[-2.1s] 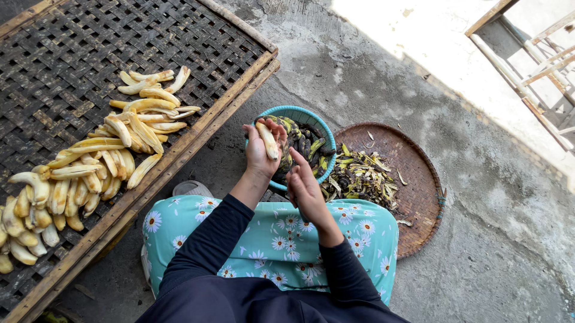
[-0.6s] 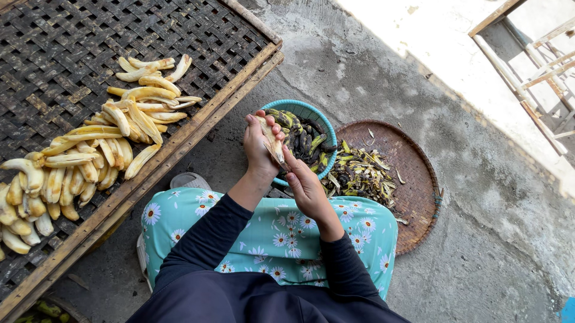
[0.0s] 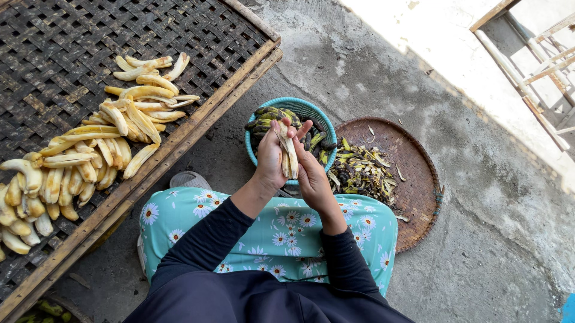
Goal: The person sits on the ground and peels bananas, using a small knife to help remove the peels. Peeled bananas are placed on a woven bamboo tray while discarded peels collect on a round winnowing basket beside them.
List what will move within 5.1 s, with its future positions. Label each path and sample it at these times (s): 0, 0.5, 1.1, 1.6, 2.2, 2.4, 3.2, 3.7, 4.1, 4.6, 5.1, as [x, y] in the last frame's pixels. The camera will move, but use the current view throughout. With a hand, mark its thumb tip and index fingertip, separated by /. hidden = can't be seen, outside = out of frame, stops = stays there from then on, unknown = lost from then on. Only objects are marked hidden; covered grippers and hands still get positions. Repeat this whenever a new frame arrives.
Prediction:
small knife: [292, 153] [299, 149] [344, 136] [388, 143] [374, 168] [369, 161] [310, 150] [326, 164] [368, 149] [350, 149] [356, 156]
peeled banana: [287, 150] [287, 151] [187, 98] [144, 96] stops
small banana: hidden hidden hidden hidden hidden [324, 158] [303, 143] [312, 151] [320, 162] [319, 149] [308, 139]
left hand: [274, 120]/[286, 123] [278, 122]/[299, 120] [174, 88]/[166, 93] [287, 131]/[286, 116] [331, 156]/[315, 152] [334, 157]/[329, 164] [302, 139]/[304, 136] [313, 144]/[319, 139] [317, 156]/[325, 153] [322, 156]/[323, 141] [305, 134]/[310, 123]
right hand: [295, 164]/[294, 139] [300, 159]/[301, 131] [341, 154]/[358, 127] [379, 150]/[393, 138] [375, 159]/[369, 156] [368, 154]/[362, 150] [308, 159]/[325, 138] [329, 159]/[322, 156] [371, 142]/[367, 137] [338, 147]/[344, 138] [353, 149]/[346, 150]

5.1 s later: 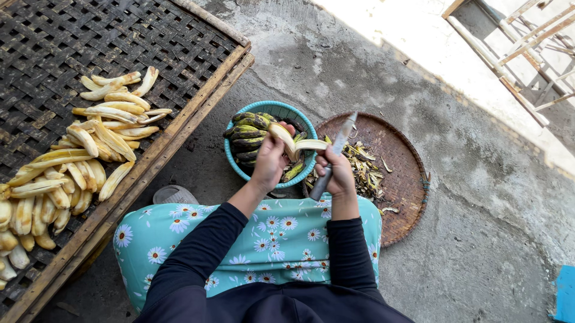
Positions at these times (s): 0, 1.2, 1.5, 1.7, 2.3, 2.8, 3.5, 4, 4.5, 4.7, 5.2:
small knife: [335, 153] [304, 153] [323, 151] [365, 145] [316, 145] [316, 153] [359, 163] [318, 156] [361, 146] [318, 164] [262, 165]
small banana: [284, 140] [279, 148] [297, 155] [303, 161] [297, 156] [300, 158] [284, 147] [292, 150] [276, 155] [263, 149] [252, 143]
left hand: [280, 136]/[285, 124] [275, 144]/[282, 137] [293, 148]/[302, 144] [302, 156]/[306, 149] [297, 153]/[295, 146] [294, 152]/[298, 147] [289, 145]/[286, 136] [288, 142]/[291, 132] [266, 130]/[278, 128] [251, 126]/[261, 125] [233, 123]/[245, 118]
right hand: [331, 146]/[325, 148] [294, 156]/[296, 149] [319, 145]/[319, 142] [354, 142]/[363, 134] [305, 151]/[303, 146] [306, 151]/[305, 151] [342, 151]/[351, 144] [308, 153]/[307, 154] [348, 145]/[373, 137] [318, 154]/[320, 137] [271, 177]/[266, 151]

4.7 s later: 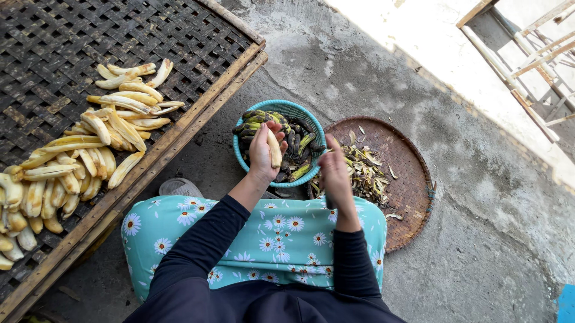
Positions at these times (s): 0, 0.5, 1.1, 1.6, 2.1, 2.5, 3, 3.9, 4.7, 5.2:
small knife: [327, 166] [272, 164] [282, 155] [293, 153] [324, 143] [342, 142] [348, 145] [330, 165] [299, 150] [323, 160]
small banana: [273, 148] [263, 141] [275, 149] [284, 154] [246, 132] [178, 91] [188, 83] stops
small banana: [300, 171] [300, 171] [300, 171] [300, 171] [300, 171] [300, 171] [304, 170] [308, 140] [293, 142] [274, 128]
left hand: [261, 124]/[271, 124] [244, 120]/[257, 116] [262, 126]/[274, 124] [270, 129]/[289, 126] [239, 112]/[242, 117] [202, 64]/[177, 77] [307, 182]/[295, 172] [310, 163]/[307, 144] [292, 148]/[294, 133] [280, 132]/[272, 118]
right hand: [328, 157]/[330, 139] [280, 176]/[277, 151] [287, 169]/[283, 145] [293, 161]/[292, 138] [321, 150]/[336, 130] [338, 150]/[353, 134] [344, 154]/[354, 142] [327, 152]/[332, 135] [298, 162]/[307, 140] [335, 149]/[322, 151]

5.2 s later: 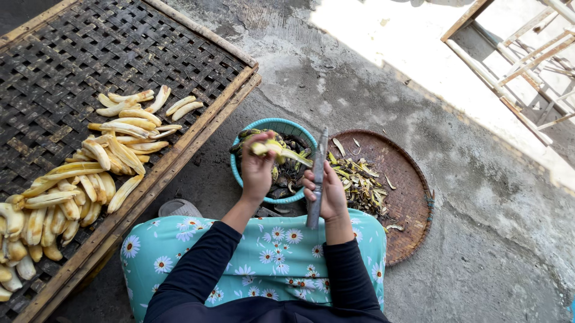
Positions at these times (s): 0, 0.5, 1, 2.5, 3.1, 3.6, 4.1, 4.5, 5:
small knife: [318, 175] [323, 172] [301, 170] [325, 177] [315, 171] [352, 170] [263, 185] [253, 183] [267, 173]
small banana: [266, 147] [267, 152] [279, 160] [285, 185] [294, 175] [260, 154] [241, 159] [242, 159] [257, 169]
left hand: [274, 151]/[265, 137] [271, 150]/[264, 139] [284, 162]/[283, 154] [290, 177]/[297, 172] [294, 172]/[294, 159] [253, 144]/[255, 131] [224, 139]/[235, 131] [224, 140]/[237, 134] [242, 145]/[254, 146]
right hand: [329, 164]/[317, 166] [316, 171]/[326, 156] [299, 175]/[300, 167] [319, 166]/[313, 169] [302, 170]/[304, 166] [337, 165]/[340, 163] [269, 195]/[267, 168] [263, 196]/[259, 172] [271, 186]/[266, 164]

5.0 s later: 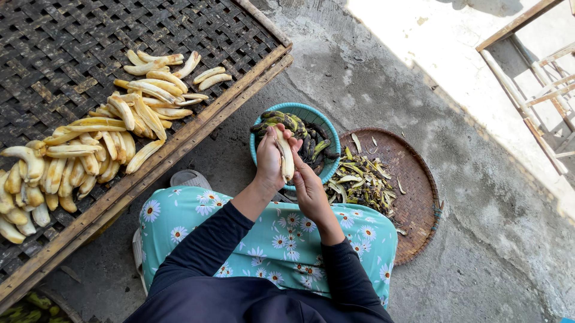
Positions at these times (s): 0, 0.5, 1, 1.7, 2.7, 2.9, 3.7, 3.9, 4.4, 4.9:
small knife: [292, 160] [301, 156] [371, 151] [378, 159] [369, 156] [371, 157] [347, 163] [343, 168] stops
small banana: [285, 154] [289, 155] [231, 98] [209, 80] stops
small banana: hidden hidden hidden hidden hidden [322, 120] [328, 150] [326, 146] [324, 152] [308, 136]
left hand: [269, 127]/[281, 129] [284, 132]/[296, 129] [225, 89]/[213, 100] [302, 131]/[299, 111] [308, 136]/[303, 124] [327, 120]/[322, 117] [312, 149]/[325, 136] [312, 145]/[324, 133] [313, 153]/[325, 143] [299, 133]/[306, 120]
right hand: [294, 173]/[292, 150] [299, 164]/[304, 140] [365, 161]/[388, 144] [372, 170]/[390, 157] [362, 171]/[375, 157] [364, 167]/[377, 153] [353, 159]/[343, 139] [341, 163]/[340, 141] [349, 157]/[334, 155] [354, 154]/[338, 161]

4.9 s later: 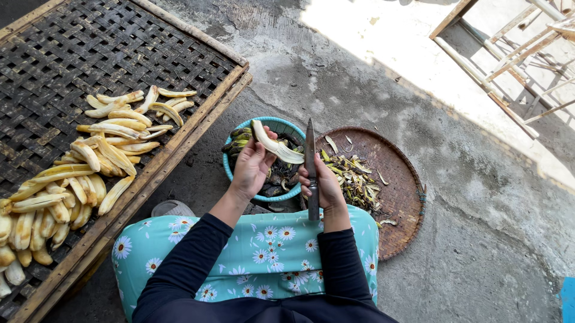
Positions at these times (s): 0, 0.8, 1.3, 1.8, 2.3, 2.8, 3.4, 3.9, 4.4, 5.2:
small knife: [311, 167] [306, 166] [300, 158] [372, 158] [310, 160] [343, 187] [252, 180] [255, 179] [262, 174] [297, 181]
small banana: [272, 145] [279, 152] [280, 160] [276, 157] [287, 167] [281, 146] [240, 156] [241, 157] [254, 169] [265, 171]
left hand: [262, 144]/[267, 131] [273, 153]/[275, 139] [288, 182]/[288, 158] [282, 162]/[283, 146] [291, 170]/[293, 164] [273, 149]/[268, 132] [218, 136]/[230, 135] [216, 136]/[230, 135] [232, 141]/[245, 143] [264, 148]/[271, 145]
right hand: [320, 155]/[307, 164] [296, 167]/[293, 167] [298, 165]/[299, 165] [363, 163]/[366, 163] [300, 161]/[299, 161] [339, 159]/[355, 149] [259, 189]/[254, 166] [259, 187]/[253, 165] [264, 182]/[258, 162] [281, 170]/[278, 143]

